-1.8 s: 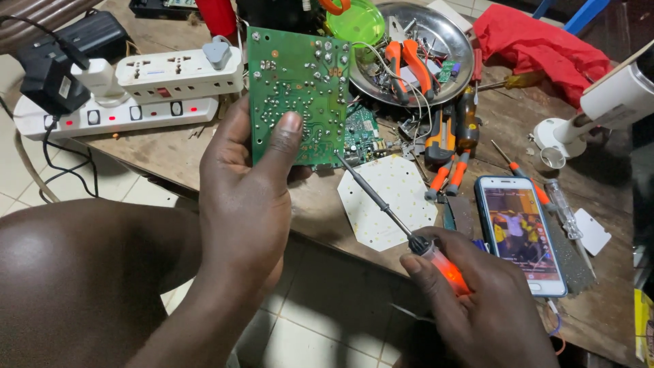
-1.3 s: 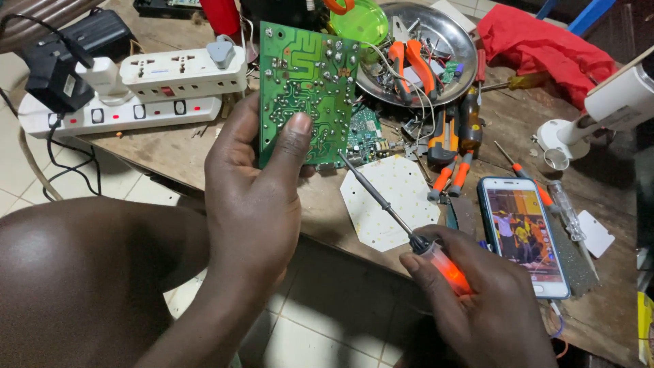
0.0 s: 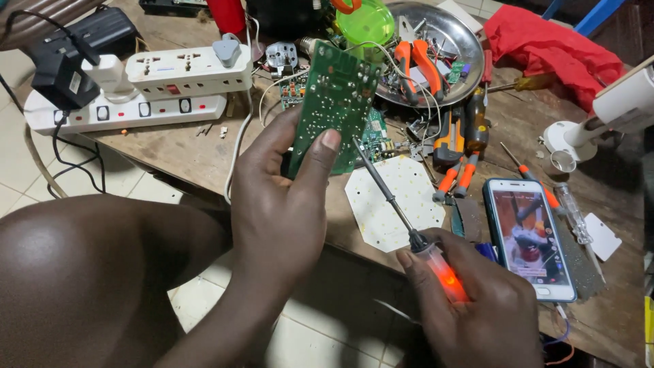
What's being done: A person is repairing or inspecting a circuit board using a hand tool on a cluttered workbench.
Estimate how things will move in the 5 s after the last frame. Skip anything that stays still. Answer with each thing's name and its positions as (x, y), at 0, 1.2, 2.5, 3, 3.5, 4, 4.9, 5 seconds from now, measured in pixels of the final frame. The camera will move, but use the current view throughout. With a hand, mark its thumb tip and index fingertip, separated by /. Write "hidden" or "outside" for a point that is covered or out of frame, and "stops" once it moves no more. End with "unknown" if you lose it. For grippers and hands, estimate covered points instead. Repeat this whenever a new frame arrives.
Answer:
small green circuit board: (334, 109) (313, 102) (345, 118) (358, 121) (364, 122) (367, 120) (379, 134) (393, 145)
orange-handled soldering iron: (416, 238) (426, 242) (444, 229) (436, 236) (437, 239) (439, 240) (479, 229) (495, 225)
left hand: (332, 130)/(338, 107) (309, 121)/(314, 98) (345, 147)/(343, 115) (347, 157)/(356, 119) (357, 159)/(361, 124) (362, 159)/(360, 119) (369, 162)/(362, 125) (381, 170)/(370, 132)
right hand: (407, 259)/(421, 237) (421, 269)/(434, 240) (435, 251)/(444, 245) (428, 257)/(440, 249) (429, 260)/(445, 255) (427, 262)/(449, 261) (450, 246)/(451, 246) (460, 240)/(464, 241)

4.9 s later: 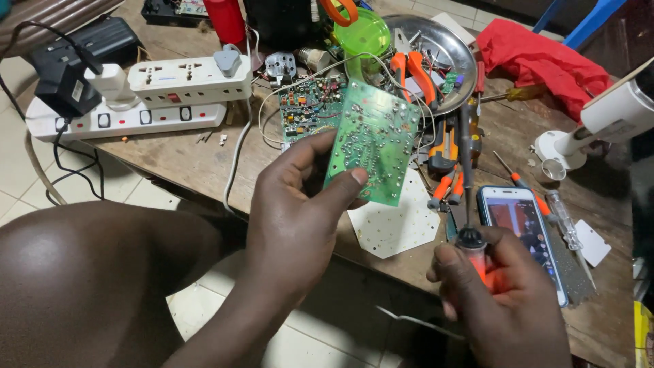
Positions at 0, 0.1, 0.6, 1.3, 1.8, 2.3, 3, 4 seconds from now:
small green circuit board: (372, 144) (386, 155) (454, 206) (494, 204) (502, 206) (488, 205) (459, 230) (449, 242)
orange-handled soldering iron: (470, 235) (485, 232) (532, 224) (561, 217) (574, 219) (560, 218) (528, 226) (508, 226)
left hand: (362, 171)/(356, 134) (374, 179)/(364, 141) (418, 227)/(437, 198) (453, 255)/(483, 228) (463, 265)/(460, 195) (461, 253)/(463, 208) (436, 233)/(440, 223) (415, 256)/(452, 238)
right hand: (441, 252)/(443, 252) (452, 246)/(456, 247) (496, 236)/(490, 236) (496, 250)/(487, 222) (506, 257)/(526, 274) (495, 249)/(514, 271) (498, 234)/(490, 235) (492, 230)/(475, 247)

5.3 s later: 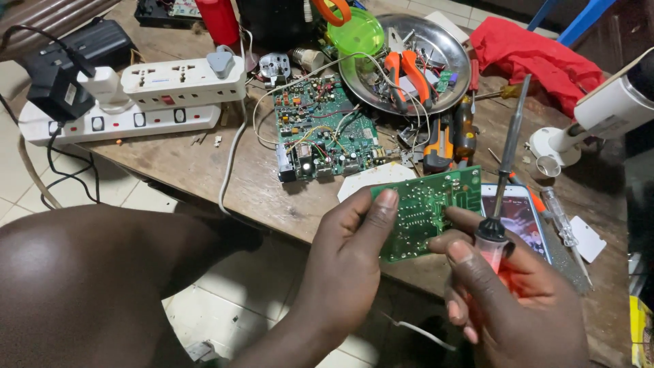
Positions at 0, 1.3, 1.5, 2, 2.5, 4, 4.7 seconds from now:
small green circuit board: (425, 215) (431, 223) (431, 223) (440, 221) (415, 202) (418, 167) (426, 169)
orange-handled soldering iron: (493, 227) (526, 225) (525, 225) (532, 221) (530, 224) (493, 283) (481, 275)
left hand: (390, 193)/(403, 221) (400, 198)/(418, 214) (402, 200)/(419, 208) (423, 218)/(425, 205) (395, 209)/(410, 196) (385, 190)/(375, 197) (401, 193)/(384, 190)
right hand: (458, 247)/(452, 213) (469, 233)/(483, 220) (468, 232)/(485, 218) (475, 230)/(486, 221) (492, 227)/(490, 215) (470, 301)/(468, 264) (459, 292)/(458, 257)

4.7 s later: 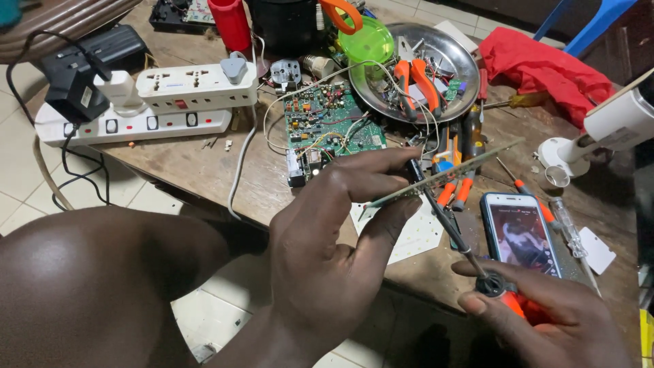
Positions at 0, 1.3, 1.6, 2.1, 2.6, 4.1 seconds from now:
small green circuit board: (439, 176) (419, 160) (419, 160) (407, 151) (398, 155) (388, 158)
orange-handled soldering iron: (488, 282) (479, 267) (478, 267) (469, 266) (467, 264) (463, 268)
left hand: (414, 198)/(398, 195) (388, 185)/(388, 169) (388, 185)/(387, 175) (384, 184)/(384, 179) (381, 183)/(383, 175) (370, 177)/(369, 181)
right hand: (466, 299)/(466, 264) (456, 284)/(465, 259) (455, 283)/(463, 254) (446, 280)/(462, 251) (442, 275)/(461, 249) (441, 276)/(462, 255)

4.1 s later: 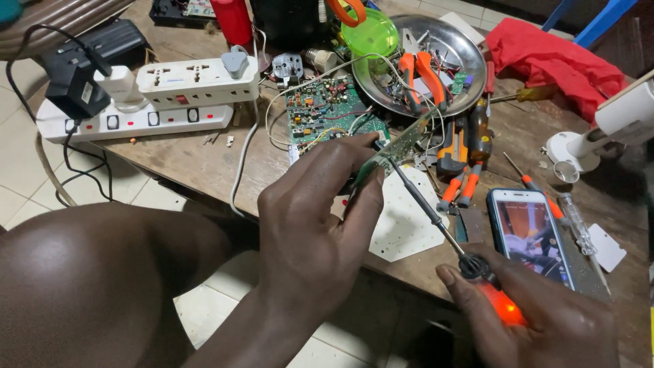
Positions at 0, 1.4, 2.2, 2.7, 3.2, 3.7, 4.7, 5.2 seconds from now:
small green circuit board: (393, 152) (382, 156) (384, 157) (386, 160) (389, 163) (394, 165) stops
left hand: (375, 172)/(373, 176) (363, 167)/(369, 141) (361, 165)/(372, 141) (363, 166)/(372, 141) (370, 162)/(380, 145) (373, 169)/(385, 144) (371, 165)/(383, 145) (368, 160)/(366, 156)
right hand: (446, 274)/(468, 252) (445, 264)/(465, 249) (449, 261)/(466, 248) (454, 259)/(468, 248) (450, 269)/(467, 250) (456, 268)/(471, 248) stops

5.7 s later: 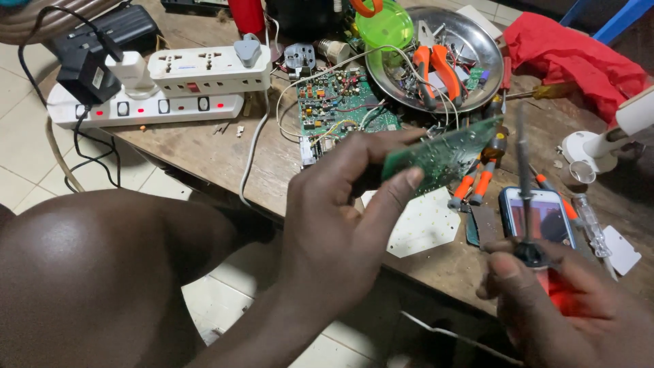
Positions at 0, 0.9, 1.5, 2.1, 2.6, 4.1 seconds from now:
small green circuit board: (441, 158) (542, 249) (504, 278) (495, 299) (499, 288) (394, 172)
orange-handled soldering iron: (529, 251) (628, 246) (548, 233) (517, 221) (531, 230) (468, 263)
left hand: (415, 171)/(418, 154) (518, 289)/(510, 288) (550, 330)/(538, 315) (537, 307)/(547, 296) (534, 310)/(572, 270) (371, 144)/(383, 149)
right hand: (501, 256)/(494, 252) (598, 253)/(546, 253) (550, 254)/(525, 260) (567, 221)/(531, 233) (579, 215)/(543, 220) (456, 277)/(452, 256)

